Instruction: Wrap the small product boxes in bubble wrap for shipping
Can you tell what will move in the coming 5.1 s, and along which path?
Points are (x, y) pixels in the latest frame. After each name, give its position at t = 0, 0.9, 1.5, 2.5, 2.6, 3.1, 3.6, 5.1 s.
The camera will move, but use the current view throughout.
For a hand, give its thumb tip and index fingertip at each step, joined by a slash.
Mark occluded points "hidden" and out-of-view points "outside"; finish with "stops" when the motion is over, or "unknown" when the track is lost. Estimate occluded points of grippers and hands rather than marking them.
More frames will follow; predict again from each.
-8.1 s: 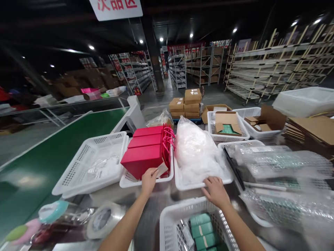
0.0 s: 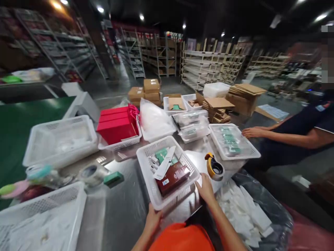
white paper shipping label: (165, 163) (165, 163) (172, 159) (163, 166) (160, 165) (172, 169) (186, 162) (171, 151)
white plastic basket of products: (167, 172) (174, 163) stops
left hand: (164, 211)/(158, 203) (167, 195)/(162, 189) (168, 173)/(163, 166) (151, 172)/(153, 165) (149, 174)/(152, 166) (177, 176)/(178, 167) (183, 171)/(177, 164) unknown
right hand: (197, 181)/(197, 173) (189, 174)/(184, 165) (188, 177)/(181, 170) (184, 174)/(181, 167) (181, 161)/(180, 157) (179, 161)/(176, 159) (187, 157)/(187, 154) (172, 143)/(174, 139)

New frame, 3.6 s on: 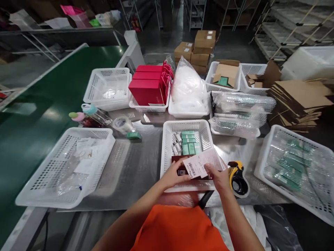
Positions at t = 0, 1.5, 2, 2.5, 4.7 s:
white paper shipping label: (202, 163) (192, 140) (180, 139) stops
bundle of small green boxes: (190, 149) (190, 149) (190, 149) (191, 147) (177, 184)
right hand: (205, 163)/(208, 158) (194, 134)/(201, 130) (191, 182)/(187, 167) (194, 148)/(196, 141) (180, 172)/(177, 172)

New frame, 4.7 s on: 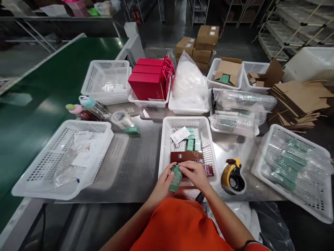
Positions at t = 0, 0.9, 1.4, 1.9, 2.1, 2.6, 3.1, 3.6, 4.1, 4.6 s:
bundle of small green boxes: (176, 178) (175, 178) (173, 177) (175, 176) (177, 175) (176, 171) (172, 174) (174, 182) (174, 180) (176, 165)
left hand: (173, 170)/(176, 163) (175, 172)/(174, 165) (174, 172)/(174, 165) (174, 171)/(173, 161) (174, 170)/(174, 160) (174, 168)/(174, 157) (168, 169)/(170, 158) (169, 178)/(172, 166) (170, 178)/(173, 167) (171, 156)/(174, 154)
right hand: (179, 167)/(176, 166) (179, 166)/(179, 170) (177, 166)/(180, 171) (178, 164)/(178, 166) (178, 163)/(178, 166) (176, 167)/(178, 165) (175, 165)/(174, 162) (179, 174)/(178, 173) (173, 179)/(174, 175) (173, 170)/(177, 155)

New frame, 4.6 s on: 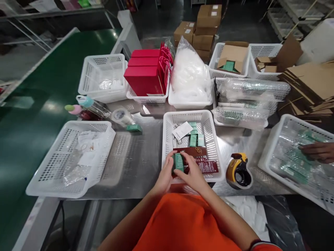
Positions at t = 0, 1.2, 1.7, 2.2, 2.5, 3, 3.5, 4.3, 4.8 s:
white paper shipping label: (182, 130) (182, 130) (182, 130) (182, 130) (182, 130) (183, 129) (187, 131) (161, 155) (127, 161)
bundle of small green boxes: (178, 162) (194, 138) (195, 133) (191, 158) (191, 164) (202, 159) (209, 164) (207, 177) (207, 188)
left hand: (172, 155)/(176, 152) (169, 154)/(169, 155) (169, 154)/(169, 156) (193, 173)/(193, 150) (191, 179)/(194, 157) (176, 136)/(176, 131) (180, 131)/(182, 130) (161, 152)/(150, 137) (117, 150)/(113, 148)
right hand: (175, 169)/(179, 152) (187, 142)/(197, 132) (191, 135)/(198, 128) (199, 152)/(193, 151) (200, 158)/(194, 156) (213, 153)/(204, 150) (220, 160)/(214, 160) (221, 173)/(214, 170) (220, 183)/(214, 180)

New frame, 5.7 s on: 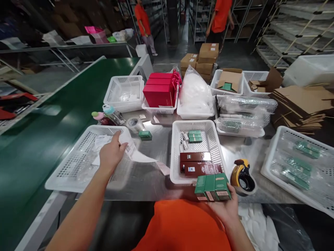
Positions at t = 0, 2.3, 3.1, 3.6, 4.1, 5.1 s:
white paper shipping label: (140, 155) (177, 177) (170, 176) stops
bundle of small green boxes: (213, 187) (195, 189) (208, 180) stops
left hand: (126, 142)/(119, 134) (184, 174)/(184, 174) (173, 166)/(178, 165) (173, 165)/(180, 163) (172, 165)/(179, 161) (173, 166)/(181, 160)
right hand: (223, 181)/(220, 180) (204, 172)/(196, 176) (219, 168)/(204, 167) (219, 169)/(207, 165) stops

